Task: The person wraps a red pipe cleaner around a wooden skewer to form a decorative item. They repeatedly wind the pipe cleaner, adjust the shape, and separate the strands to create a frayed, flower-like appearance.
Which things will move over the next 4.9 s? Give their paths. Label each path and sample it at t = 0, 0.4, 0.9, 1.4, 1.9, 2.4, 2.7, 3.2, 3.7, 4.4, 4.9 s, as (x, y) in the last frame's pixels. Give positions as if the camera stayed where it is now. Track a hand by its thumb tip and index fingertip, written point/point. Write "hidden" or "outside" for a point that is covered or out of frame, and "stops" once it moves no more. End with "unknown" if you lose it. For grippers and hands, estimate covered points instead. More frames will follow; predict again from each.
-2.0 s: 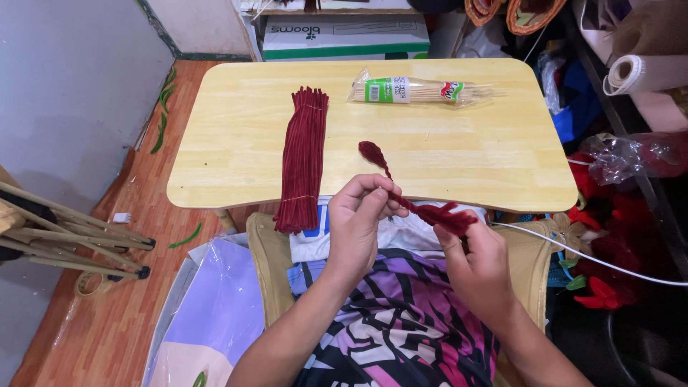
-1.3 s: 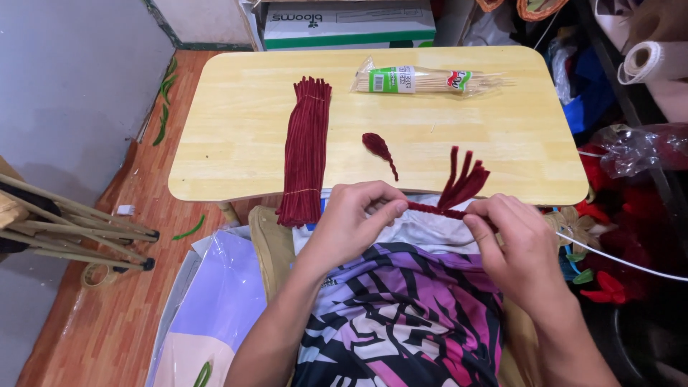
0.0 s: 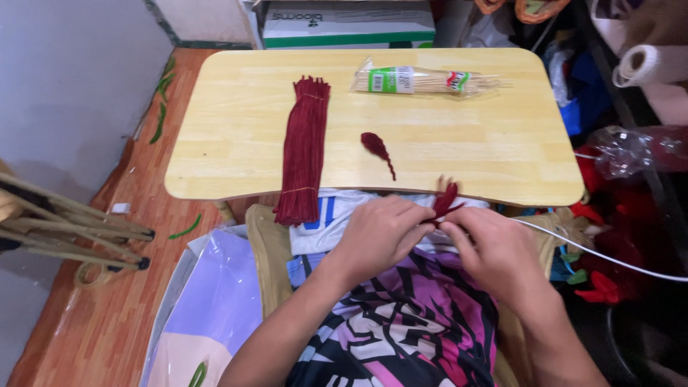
red pipe cleaner flower with frayed strands: (442, 209) (421, 211) (415, 205) (415, 216) (416, 217) (420, 211) (417, 204) (432, 211) (436, 211) (417, 212) (415, 209)
wooden skewer: hidden hidden (409, 164) (416, 180) (420, 185) (429, 182) (423, 182) (447, 202) (447, 200) (417, 183) (421, 182)
left hand: (433, 228)/(434, 223) (417, 204)/(416, 194) (407, 186)/(406, 179) (412, 204)/(412, 208) (412, 215)/(406, 218) (417, 208)/(414, 217) (416, 202)/(412, 207) (432, 213)/(429, 215) (436, 210)/(432, 214) (415, 200)/(415, 208) (414, 201)/(409, 209)
right hand: (445, 223)/(445, 224) (488, 195)/(487, 182) (434, 223)/(438, 227) (454, 221)/(443, 229) (450, 223)/(443, 227) (464, 210)/(457, 219) (480, 198)/(468, 208) (471, 197)/(468, 186) (453, 209)/(452, 199) (429, 231)/(440, 238) (431, 227)/(440, 228)

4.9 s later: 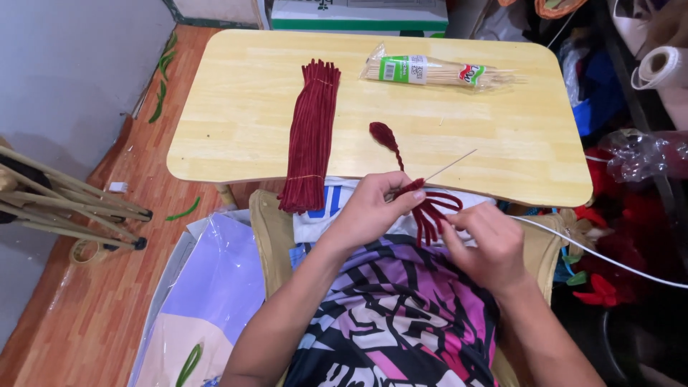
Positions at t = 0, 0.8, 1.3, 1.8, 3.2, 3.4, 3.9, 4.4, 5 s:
red pipe cleaner flower with frayed strands: (424, 203) (422, 223) (423, 218) (414, 215) (411, 213) (412, 212) (411, 171) (416, 174) (410, 166)
wooden skewer: (432, 176) (445, 199) (445, 194) (432, 185) (430, 184) (431, 185) (397, 146) (395, 155) (383, 144)
left hand: (423, 195)/(418, 203) (428, 215)/(419, 222) (427, 212)/(416, 220) (417, 205)/(409, 214) (414, 204)/(404, 214) (416, 203)/(406, 213) (408, 176)/(410, 176) (410, 181)/(414, 181) (407, 168)/(410, 175)
right hand: (438, 222)/(447, 223) (445, 225)/(442, 219) (459, 224)/(460, 222) (445, 218)/(443, 211) (446, 216)/(442, 213) (446, 214)/(444, 213) (465, 194)/(456, 186) (456, 201)/(457, 210) (413, 227)/(417, 240)

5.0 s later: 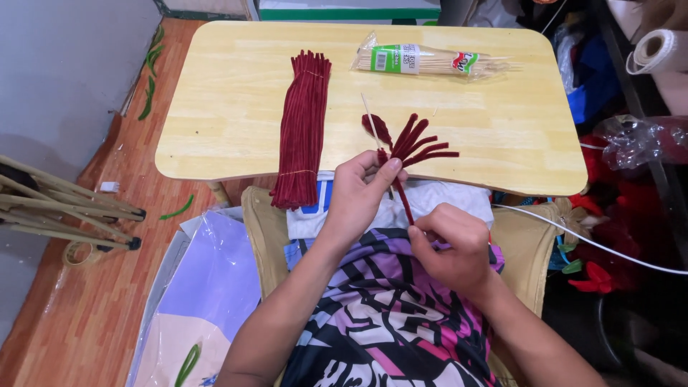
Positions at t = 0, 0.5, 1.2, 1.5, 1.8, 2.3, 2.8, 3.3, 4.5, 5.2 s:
red pipe cleaner flower with frayed strands: (403, 157) (416, 174) (412, 175) (423, 179) (423, 194) (418, 190) (431, 208) (428, 206) (433, 246) (409, 200)
wooden skewer: (375, 135) (404, 149) (401, 147) (411, 146) (419, 163) (405, 159) (440, 188) (431, 183) (454, 231) (419, 168)
left hand: (399, 160)/(403, 166) (413, 178)/(410, 182) (410, 180)/(405, 186) (420, 181)/(417, 185) (422, 193)/(414, 194) (418, 188)/(407, 192) (432, 218)/(426, 214) (427, 215)/(423, 212) (428, 250)/(428, 248) (408, 196)/(405, 203)
right hand: (407, 220)/(411, 233) (464, 188)/(457, 195) (475, 191)/(462, 205) (461, 211)/(460, 233) (483, 189)/(466, 198) (458, 202)/(454, 220) (482, 192)/(470, 208) (473, 199)/(475, 228) (460, 204)/(460, 228) (430, 220)/(431, 210)

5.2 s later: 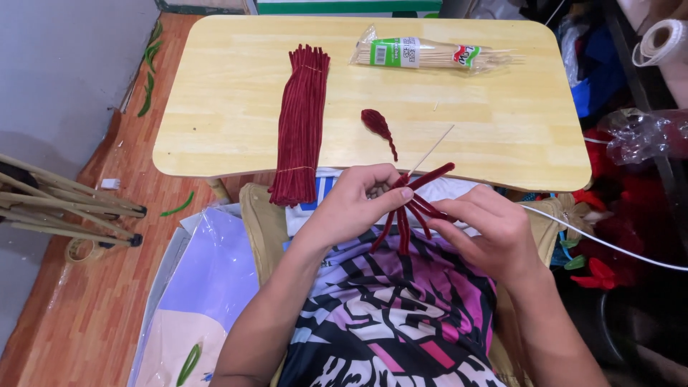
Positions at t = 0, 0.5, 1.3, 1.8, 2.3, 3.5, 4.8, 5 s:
red pipe cleaner flower with frayed strands: (410, 197) (426, 203) (405, 191) (406, 188) (406, 187) (413, 188) (395, 176) (391, 176)
wooden skewer: (419, 163) (439, 175) (412, 161) (410, 150) (411, 152) (424, 153) (554, 133) (518, 164)
left hand: (408, 192)/(405, 199) (423, 201)/(418, 207) (402, 186)/(397, 195) (405, 181)/(400, 195) (406, 179)/(402, 192) (409, 175)/(405, 192) (391, 162)/(371, 186) (390, 165)/(374, 187)
right hand: (430, 216)/(432, 206) (431, 209)/(430, 204) (433, 207)/(432, 201) (437, 204)/(438, 204) (437, 203)/(439, 204) (427, 211)/(430, 211) (595, 88)/(575, 116) (543, 103)/(522, 139)

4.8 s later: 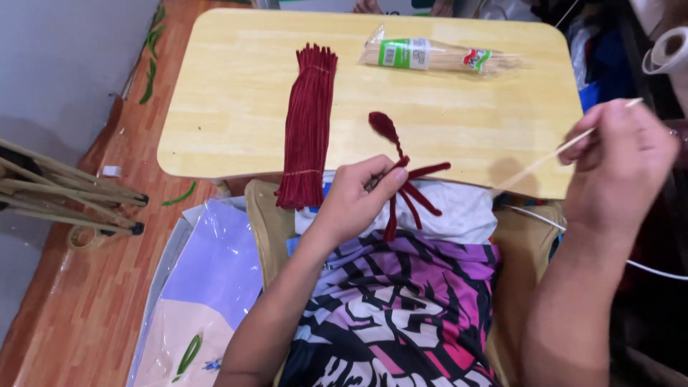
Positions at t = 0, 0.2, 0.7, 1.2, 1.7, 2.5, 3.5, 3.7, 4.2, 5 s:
red pipe cleaner flower with frayed strands: (406, 183) (403, 184) (421, 215) (414, 208) (417, 203) (354, 134) (373, 143) (311, 120) (377, 143) (325, 126)
wooden skewer: (565, 146) (529, 177) (472, 176) (472, 176) (472, 177) (438, 169) (400, 186) (373, 231) (415, 191) (440, 192)
left hand: (403, 170)/(383, 191) (403, 173)/(385, 194) (429, 201)/(400, 216) (423, 198)/(398, 213) (416, 194)/(402, 207) (348, 137)/(351, 138) (374, 148)/(367, 150) (313, 121)/(308, 127) (378, 148)/(370, 148) (324, 122)/(323, 129)
right hand: (609, 104)/(587, 131) (557, 118)/(535, 152) (438, 183)/(431, 179) (428, 188)/(428, 187) (446, 191)/(450, 198) (415, 175)/(417, 173) (390, 192)/(403, 209) (353, 216)/(361, 227) (389, 179)/(392, 185) (410, 172)/(412, 181)

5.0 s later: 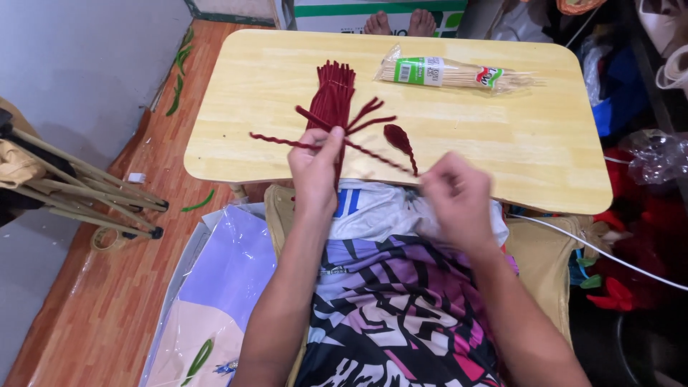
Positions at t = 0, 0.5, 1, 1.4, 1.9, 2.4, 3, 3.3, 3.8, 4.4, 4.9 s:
red pipe cleaner flower with frayed strands: (342, 132) (389, 154) (400, 153) (408, 159) (406, 154) (395, 138) (347, 166) (337, 167) (338, 166) (338, 170) (353, 175)
wooden skewer: (451, 197) (464, 198) (454, 182) (458, 177) (464, 171) (511, 155) (471, 175) (451, 185) (451, 185) (442, 196) (450, 190)
left hand: (341, 129)/(339, 136) (383, 153)/(380, 154) (392, 153)/(397, 164) (411, 172)/(414, 171) (402, 162)/(404, 162) (366, 141)/(371, 139) (291, 127)/(306, 128) (271, 128)/(288, 130) (268, 133)/(282, 134) (260, 138)/(274, 139) (300, 147)/(280, 112)
right hand: (422, 176)/(424, 185) (476, 143)/(474, 153) (420, 160)/(413, 172) (423, 162)/(420, 169) (437, 154)/(427, 162) (476, 141)/(464, 140) (429, 183)/(428, 193) (417, 189)/(413, 194) (422, 190)/(420, 200) (415, 190)/(416, 204) (422, 186)/(423, 200)

